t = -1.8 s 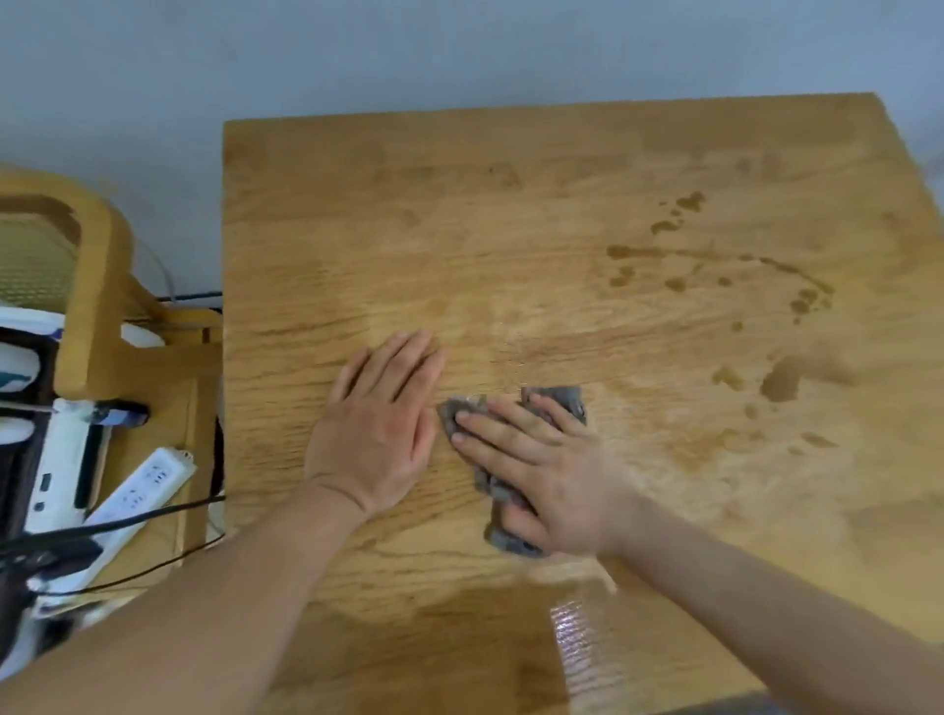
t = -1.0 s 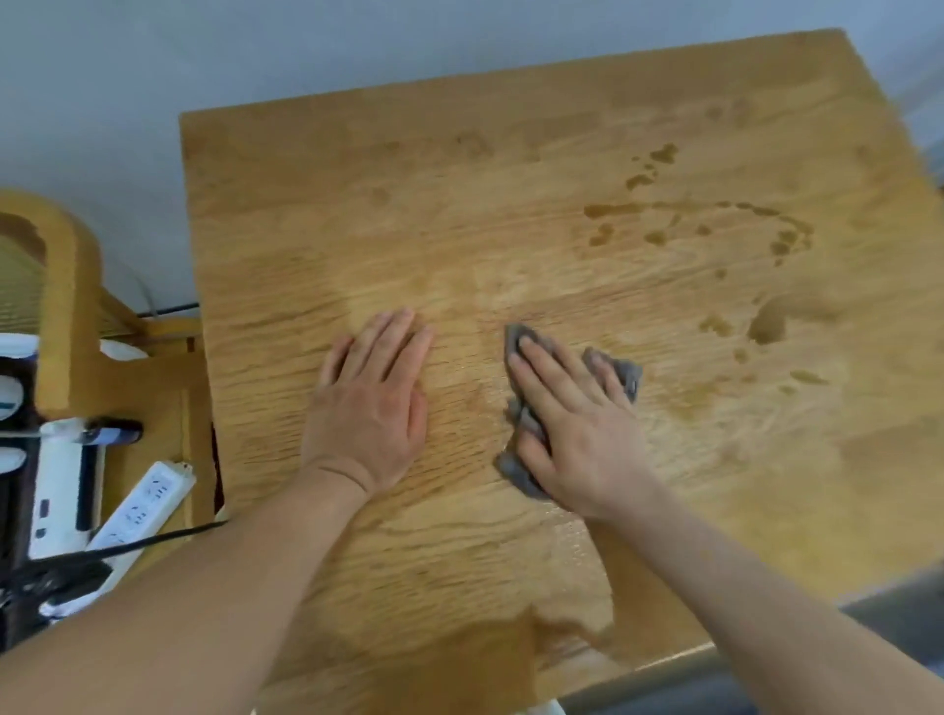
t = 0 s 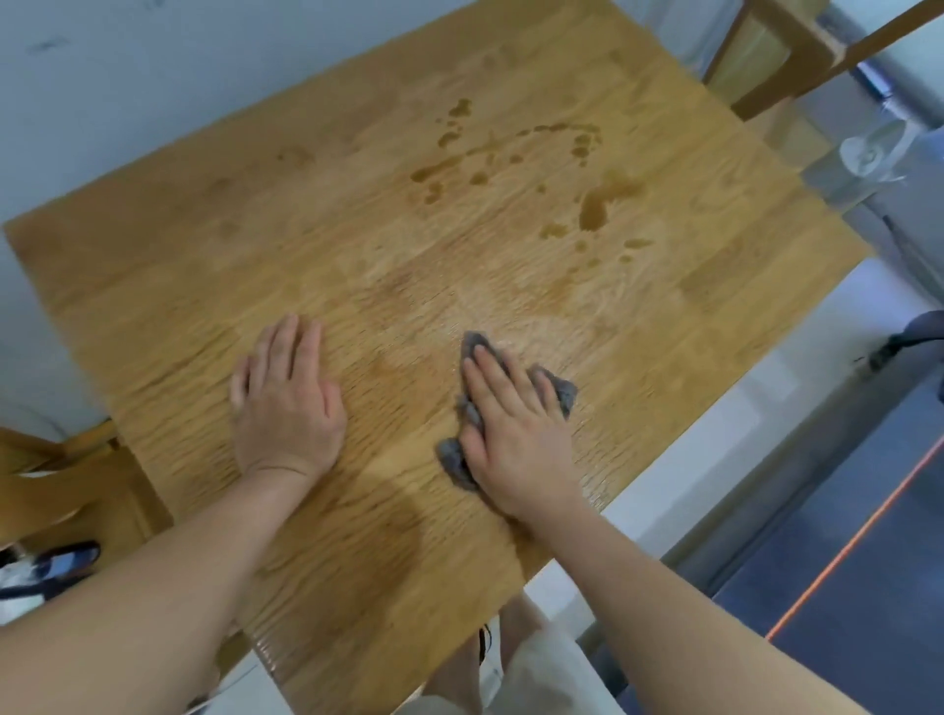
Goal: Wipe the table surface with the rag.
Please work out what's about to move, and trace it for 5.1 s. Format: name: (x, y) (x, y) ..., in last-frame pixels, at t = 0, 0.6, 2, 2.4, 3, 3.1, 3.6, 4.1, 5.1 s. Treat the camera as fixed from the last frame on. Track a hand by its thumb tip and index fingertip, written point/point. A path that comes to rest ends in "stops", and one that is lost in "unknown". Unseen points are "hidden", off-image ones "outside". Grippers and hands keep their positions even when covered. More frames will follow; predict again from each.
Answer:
gray rag: (499, 410) (540, 385) (601, 353) (609, 324) (589, 300) (640, 291) (661, 271) (639, 261) (491, 270)
left hand: (324, 374)/(309, 326) (366, 374)/(318, 328) (512, 344)/(468, 304) (510, 343)/(465, 304) (510, 342)/(465, 304) (511, 341)/(465, 304) (508, 341)/(465, 301) (408, 270)/(381, 232) (408, 268)/(383, 235)
right hand: (469, 419)/(475, 362) (512, 376)/(537, 330) (583, 367)/(565, 320) (581, 339)/(583, 286) (572, 311)/(559, 271) (617, 297)/(613, 257) (635, 270)/(642, 232) (612, 254)/(639, 215) (474, 286)/(452, 254)

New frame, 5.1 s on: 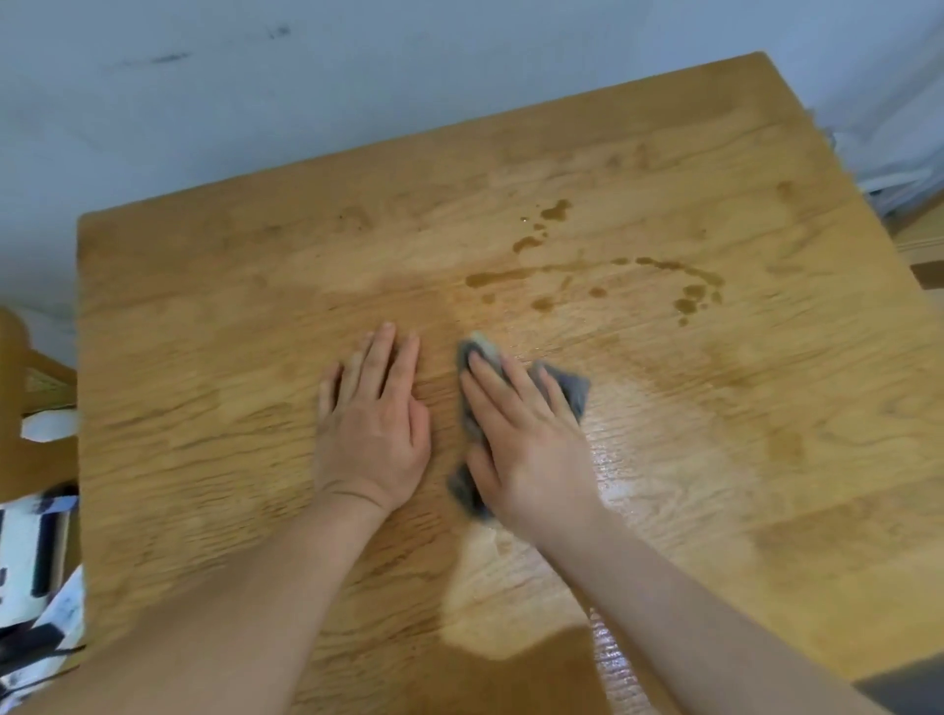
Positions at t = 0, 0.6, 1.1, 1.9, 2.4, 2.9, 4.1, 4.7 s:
gray rag: (510, 422) (499, 442) (466, 340) (423, 248) (424, 218) (547, 452) (512, 254) (561, 352)
left hand: (412, 391)/(408, 335) (411, 391)/(406, 338) (410, 392)/(404, 337) (411, 388)/(398, 341) (407, 388)/(394, 339) (409, 383)/(396, 334) (437, 276)/(403, 242) (440, 278)/(404, 245)
right hand: (480, 438)/(475, 383) (457, 464)/(452, 401) (432, 365)/(430, 313) (397, 266)/(387, 224) (394, 230)/(392, 188) (515, 474)/(489, 412) (481, 264)/(461, 224) (532, 377)/(519, 318)

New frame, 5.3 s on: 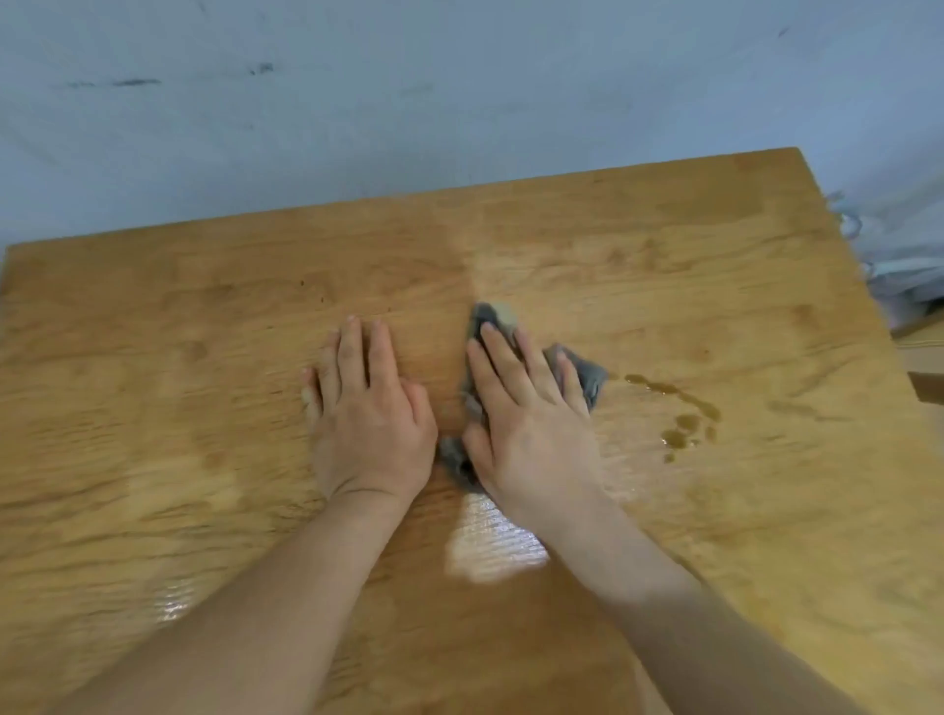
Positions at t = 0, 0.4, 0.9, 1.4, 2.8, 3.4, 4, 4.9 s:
gray rag: (516, 395) (551, 341) (615, 602) (596, 544) (615, 234) (598, 329) (696, 463) (765, 217)
left hand: (399, 379)/(372, 326) (423, 389)/(397, 330) (474, 434)/(447, 363) (466, 425)/(443, 359) (461, 422)/(445, 358) (466, 428)/(465, 378) (600, 370)/(570, 306) (594, 367)/(563, 308)
right hand: (478, 427)/(483, 357) (514, 338)/(518, 283) (561, 611)/(565, 520) (546, 570)/(546, 483) (561, 228)/(575, 183) (551, 351)/(562, 293) (659, 481)/(655, 406) (728, 221)/(744, 178)

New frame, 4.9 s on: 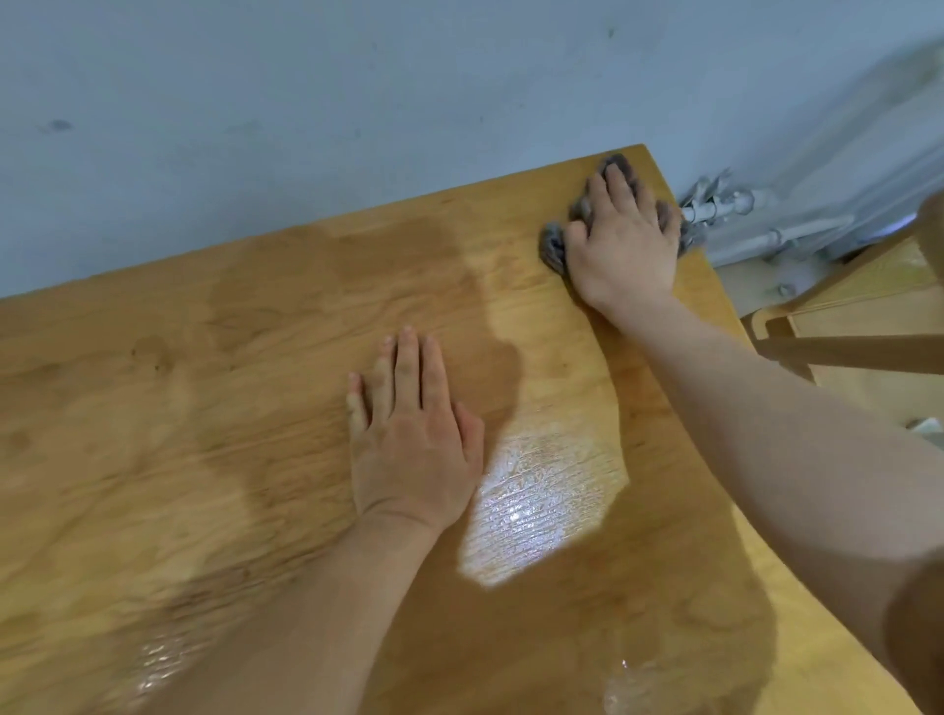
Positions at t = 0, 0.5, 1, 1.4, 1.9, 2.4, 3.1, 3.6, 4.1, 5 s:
gray rag: (617, 221) (595, 202) (642, 374) (613, 510) (602, 629) (630, 664) (674, 664) (651, 705) (623, 711) outside
left hand: (454, 400)/(421, 341) (453, 402)/(420, 345) (452, 404)/(423, 345) (452, 405)/(425, 343) (513, 534)/(492, 456) (514, 550)/(500, 471) (518, 555)/(501, 472) (532, 611)/(529, 534) (540, 618)/(530, 530) (539, 621)/(532, 530)
right hand: (579, 230)/(595, 183) (558, 205)/(570, 162) (596, 405)/(587, 343) (572, 539)/(562, 456) (561, 663)/(546, 561) (584, 678)/(587, 580) (618, 684)/(623, 583) outside/(613, 623) outside/(591, 624) outside/(777, 649)

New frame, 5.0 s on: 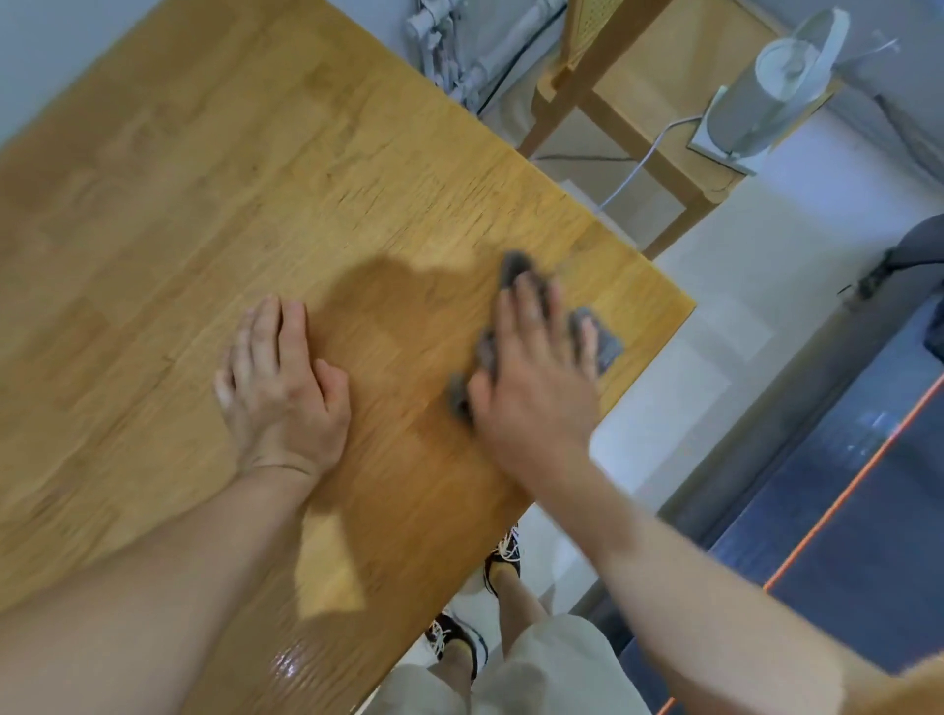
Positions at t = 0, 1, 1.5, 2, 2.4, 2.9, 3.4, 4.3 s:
gray rag: (531, 342) (486, 481) (360, 585) (276, 670) (431, 469) (329, 606) outside outside
left hand: (320, 361)/(289, 305) (247, 529)/(255, 456) (183, 601)/(197, 532) (187, 602)/(200, 528) (180, 603)/(196, 528) (163, 623)/(183, 563) outside outside
right hand: (493, 355)/(522, 284) (437, 510)/(438, 439) (321, 624)/(313, 544) outside/(228, 629) (384, 489)/(416, 419) (300, 644)/(296, 560) outside outside

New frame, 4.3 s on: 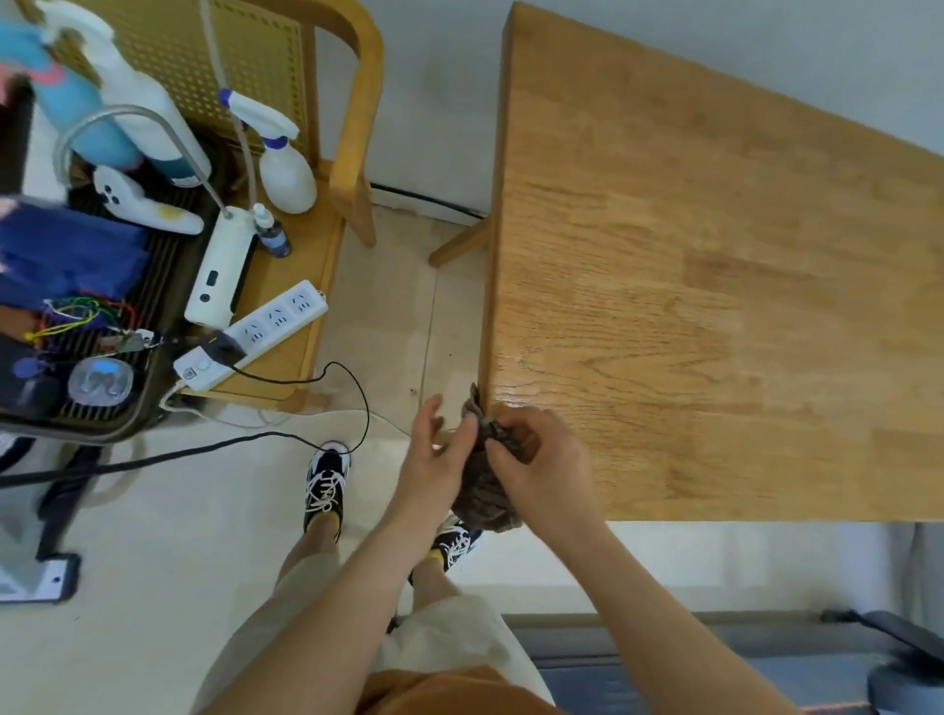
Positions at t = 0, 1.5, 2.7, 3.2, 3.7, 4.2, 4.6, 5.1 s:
gray rag: (487, 469) (536, 90) (617, 161) (673, 203) (576, 52) (531, 34) (611, 60) (711, 101)
left hand: (476, 414)/(455, 393) (523, 32)/(500, 52) (647, 173)/(635, 123) (577, 146)/(564, 106) (570, 146)/(546, 98) (573, 152)/(551, 113) (580, 149)/(554, 111) (604, 139)/(581, 94)
right hand: (493, 438)/(498, 418) (591, 211)/(607, 181) (677, 252)/(661, 232) (634, 203)/(657, 163) (550, 59)/(549, 21) outside/(521, 16) (604, 12)/(600, 51) (702, 62)/(699, 74)

